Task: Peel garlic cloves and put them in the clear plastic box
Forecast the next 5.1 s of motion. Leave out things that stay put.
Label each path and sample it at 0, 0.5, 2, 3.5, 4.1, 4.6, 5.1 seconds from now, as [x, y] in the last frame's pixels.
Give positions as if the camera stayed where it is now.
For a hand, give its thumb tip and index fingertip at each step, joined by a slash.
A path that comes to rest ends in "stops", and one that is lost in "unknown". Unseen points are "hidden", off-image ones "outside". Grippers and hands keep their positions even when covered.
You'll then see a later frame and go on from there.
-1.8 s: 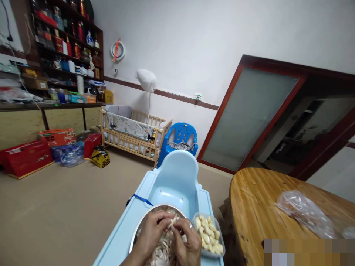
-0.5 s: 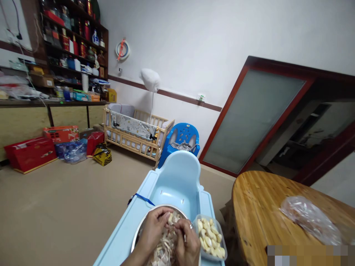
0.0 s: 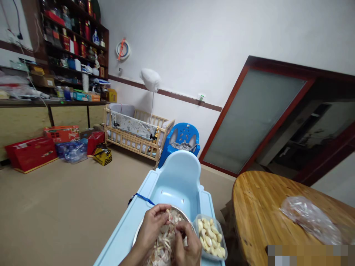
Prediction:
garlic clove: [168, 214] [168, 216] [173, 230] [197, 238] hidden hidden hidden
left hand: [172, 212]/[172, 208] [170, 212]/[173, 208] [174, 223]/[172, 228] [158, 227]/[164, 225] [154, 228]/[159, 219] [160, 232]/[168, 226] [165, 240]/[170, 238]
right hand: [179, 228]/[174, 232] [179, 228]/[173, 223] [177, 233]/[170, 230] [197, 241]/[196, 236] [223, 249]/[224, 243] [204, 251]/[201, 245] [188, 257]/[182, 253]

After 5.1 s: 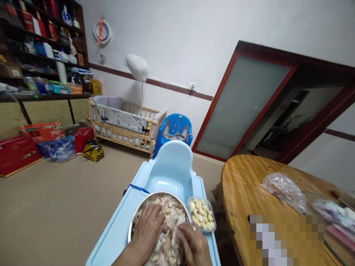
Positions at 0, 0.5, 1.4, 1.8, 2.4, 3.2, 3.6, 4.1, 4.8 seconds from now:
garlic clove: hidden hidden hidden [169, 221] [168, 215] [170, 212] [172, 213] [171, 212] [162, 200]
left hand: [160, 222]/[166, 220] [160, 216]/[163, 218] [160, 218]/[169, 209] [168, 223]/[175, 221] [169, 216]/[173, 211] [171, 212]/[175, 208] [171, 212]/[175, 209] [171, 212]/[175, 210] [163, 194]/[166, 195]
right hand: [182, 233]/[177, 231] [167, 236]/[167, 237] [176, 224]/[174, 219] [173, 227]/[167, 219] [173, 219]/[170, 216] [176, 219]/[171, 214] [178, 217]/[172, 215] [178, 218]/[172, 214] [169, 223]/[164, 228]

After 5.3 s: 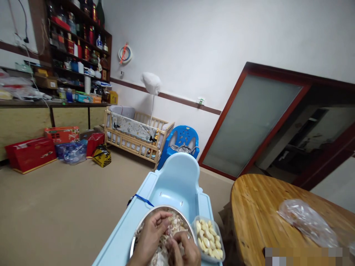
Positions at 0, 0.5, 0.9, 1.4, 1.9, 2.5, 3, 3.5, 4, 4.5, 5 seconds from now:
garlic clove: [171, 218] [174, 222] [174, 222] [174, 223] [175, 225] [172, 217] [173, 229] [172, 234] [171, 237] [171, 233] [175, 235]
left hand: [173, 216]/[174, 216] [174, 221]/[179, 220] [174, 225]/[178, 216] [173, 223]/[180, 220] [177, 223]/[182, 226] [174, 216]/[178, 217] [172, 229]/[177, 223] [169, 231]/[167, 243] [169, 235]/[166, 249] [168, 238]/[167, 248] [173, 238]/[172, 253]
right hand: [174, 237]/[171, 247] [178, 232]/[174, 227] [178, 229]/[176, 226] [179, 229]/[176, 226] [182, 230]/[176, 229] [181, 232]/[173, 227] [176, 230]/[173, 226] [174, 235]/[171, 232] [173, 234]/[171, 234] [170, 234]/[167, 225] [178, 233]/[171, 228]

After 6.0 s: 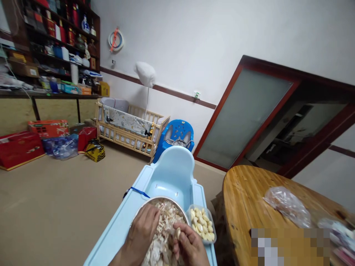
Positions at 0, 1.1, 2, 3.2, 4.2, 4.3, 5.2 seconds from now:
garlic clove: [178, 233] [178, 226] [179, 227] [173, 234] [185, 222] [183, 222] [175, 224]
left hand: [159, 215]/[163, 218] [172, 227]/[178, 229] [164, 225]/[166, 236] [166, 232]/[176, 227] [165, 232]/[175, 216] [165, 228]/[177, 216] [171, 225]/[181, 219]
right hand: [178, 230]/[173, 225] [178, 229]/[177, 221] [180, 228]/[179, 219] [175, 241]/[174, 233] [186, 223]/[187, 215] [184, 225]/[184, 217] [178, 226]/[179, 222]

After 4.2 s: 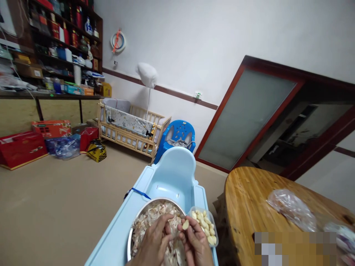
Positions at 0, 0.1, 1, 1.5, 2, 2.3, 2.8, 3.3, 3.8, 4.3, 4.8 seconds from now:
garlic clove: [186, 225] [184, 225] [176, 227] [173, 228] [171, 229] [173, 229] [171, 224] [164, 216] [168, 225] stops
left hand: [166, 235]/[176, 218] [166, 231]/[178, 219] [171, 228]/[182, 221] [169, 229]/[174, 229] [168, 228]/[173, 231] [168, 229]/[174, 232] [169, 227]/[173, 224] [165, 212]/[168, 207] [169, 218]/[164, 229] [169, 227]/[171, 225] [167, 228]/[170, 219]
right hand: [187, 226]/[188, 217] [185, 228]/[186, 219] [179, 229]/[180, 224] [178, 231]/[176, 228] [176, 234]/[172, 231] [181, 233]/[174, 233] [184, 228]/[179, 231] [173, 232]/[169, 221] [172, 232]/[168, 222] [173, 233]/[168, 226] [175, 236]/[170, 225]

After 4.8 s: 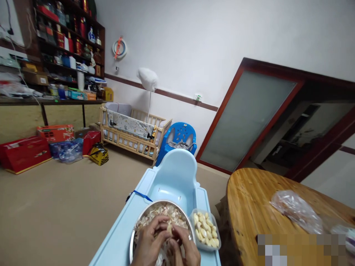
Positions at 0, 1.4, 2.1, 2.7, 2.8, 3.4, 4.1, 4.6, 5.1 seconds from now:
left hand: [169, 230]/[172, 221] [154, 223]/[158, 215] [156, 241]/[157, 244] [158, 237]/[163, 235] [158, 236]/[164, 230] [163, 244]/[171, 240] [164, 231]/[172, 220] [169, 226]/[173, 237] [170, 221]/[172, 232]
right hand: [176, 238]/[171, 227] [215, 246]/[212, 240] [170, 242]/[165, 242] [175, 238]/[169, 225] [176, 239]/[169, 229] [178, 247]/[174, 239] [171, 236]/[171, 237] [169, 236]/[172, 242] [169, 234]/[168, 239]

